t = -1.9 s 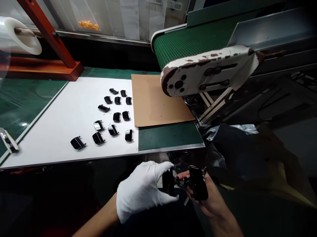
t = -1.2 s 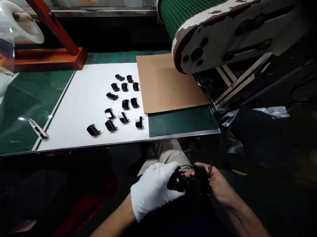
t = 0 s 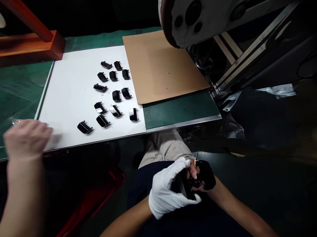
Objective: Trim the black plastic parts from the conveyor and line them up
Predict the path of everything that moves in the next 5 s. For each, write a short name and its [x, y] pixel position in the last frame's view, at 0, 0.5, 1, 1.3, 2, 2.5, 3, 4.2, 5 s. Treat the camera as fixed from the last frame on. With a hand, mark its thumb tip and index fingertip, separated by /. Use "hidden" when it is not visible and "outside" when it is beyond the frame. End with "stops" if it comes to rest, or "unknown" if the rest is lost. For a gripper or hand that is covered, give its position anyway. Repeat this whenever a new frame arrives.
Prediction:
glossy black plastic part: [182, 184] [178, 169] [176, 169] [174, 170] [174, 172] [182, 177] [182, 180] [161, 113] [157, 110]
glossy black plastic part: [206, 175] [199, 161] [205, 168] [204, 171] [206, 170] [210, 168] [196, 177] hidden [177, 152]
trimming knife with pale handle: hidden hidden hidden hidden hidden [220, 167] [208, 176] [224, 163] [203, 147]
black plastic runner sprue: [195, 182] [190, 166] [191, 168] [189, 170] [190, 171] [197, 172] hidden [223, 152] [192, 149]
left hand: [200, 204]/[187, 164] [195, 181]/[184, 154] [194, 186]/[183, 150] [191, 188]/[185, 158] [194, 191]/[183, 154] [199, 187]/[185, 157] [188, 189]/[181, 178] [167, 121]/[164, 106] [191, 170]/[186, 129]
right hand: [183, 162]/[184, 175] [186, 158]/[186, 165] [189, 170]/[190, 168] [189, 171]/[189, 168] [193, 167]/[191, 168] [205, 169]/[196, 169] [195, 173]/[198, 184] [219, 150]/[213, 152] [188, 149]/[184, 154]

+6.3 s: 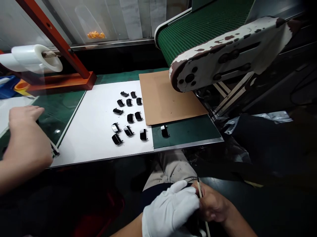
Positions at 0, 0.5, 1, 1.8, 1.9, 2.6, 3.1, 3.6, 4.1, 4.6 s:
glossy black plastic part: hidden hidden [184, 176] [192, 188] [192, 189] [194, 194] [194, 194] [192, 192] [189, 184] [188, 188]
trimming knife with pale handle: [201, 196] [190, 177] [281, 142] hidden hidden hidden [260, 193] [258, 190] [235, 188] [214, 186]
left hand: [200, 233]/[197, 197] [183, 181]/[184, 176] [192, 188]/[186, 162] [211, 211]/[189, 157] [211, 213]/[188, 157] [209, 211]/[190, 161] [209, 207]/[192, 164] [207, 203]/[191, 166] [207, 203]/[183, 156] [205, 207]/[186, 159]
right hand: [197, 206]/[194, 205] [189, 177]/[184, 175] [263, 137]/[274, 139] [196, 234]/[202, 188] [195, 232]/[201, 187] [194, 234]/[200, 188] [196, 230]/[201, 190] [196, 224]/[200, 190] [207, 226]/[202, 193] [196, 189]/[194, 191]

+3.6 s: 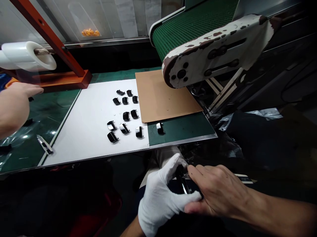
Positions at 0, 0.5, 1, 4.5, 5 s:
glossy black plastic part: [183, 183] [180, 175] [180, 178] [97, 141] [97, 141]
trimming knife with pale handle: [244, 178] [223, 178] [204, 177] hidden hidden
left hand: [198, 194]/[183, 159] [197, 193]/[176, 150] [196, 197]/[177, 152] [156, 127]/[149, 127] [163, 133]/[159, 124]
right hand: [186, 212]/[193, 182] [194, 211]/[193, 184] [186, 181]/[185, 183] unknown

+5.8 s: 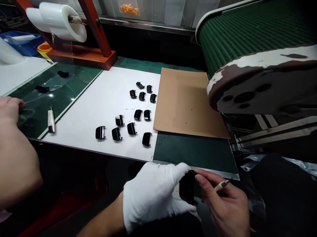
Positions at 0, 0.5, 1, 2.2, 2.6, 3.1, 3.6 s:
glossy black plastic part: [187, 188] [187, 234] outside outside outside outside outside
trimming knife with pale handle: [218, 188] [218, 226] outside hidden hidden hidden hidden
left hand: [199, 209]/[189, 176] outside/[197, 193] outside/[201, 217] outside/[195, 232] outside/[195, 224] outside/[190, 215] outside/[185, 206]
right hand: [196, 177]/[195, 171] [197, 207]/[196, 198] [225, 231]/[204, 202] unknown

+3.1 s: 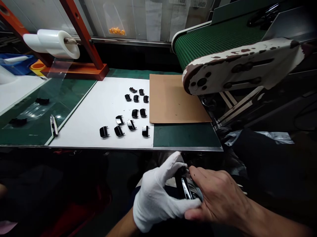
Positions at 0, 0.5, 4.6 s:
glossy black plastic part: [184, 184] [180, 181] [122, 108]
left hand: [196, 200]/[180, 153] [193, 195]/[178, 153] [178, 161]/[180, 137]
right hand: [187, 221]/[187, 179] [184, 215]/[189, 183] unknown

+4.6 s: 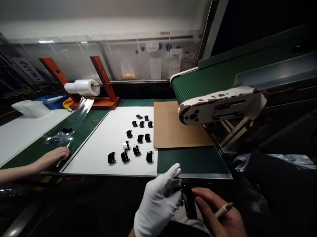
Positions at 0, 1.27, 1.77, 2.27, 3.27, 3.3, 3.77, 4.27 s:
trimming knife with pale handle: hidden [228, 205] outside outside outside outside outside [229, 217]
glossy black plastic part: hidden [189, 204] [186, 211] [192, 220] outside outside [176, 149] [176, 141]
glossy black plastic part: [189, 199] [215, 201] [213, 207] [213, 216] hidden hidden hidden [202, 201]
black plastic runner sprue: hidden [200, 201] [198, 209] [202, 216] [219, 225] [219, 226] [226, 230] [217, 215]
left hand: [181, 192]/[180, 167] [200, 224]/[193, 171] [197, 229]/[187, 187] outside/[183, 190] outside outside [182, 154]/[179, 142] [194, 201]/[189, 158]

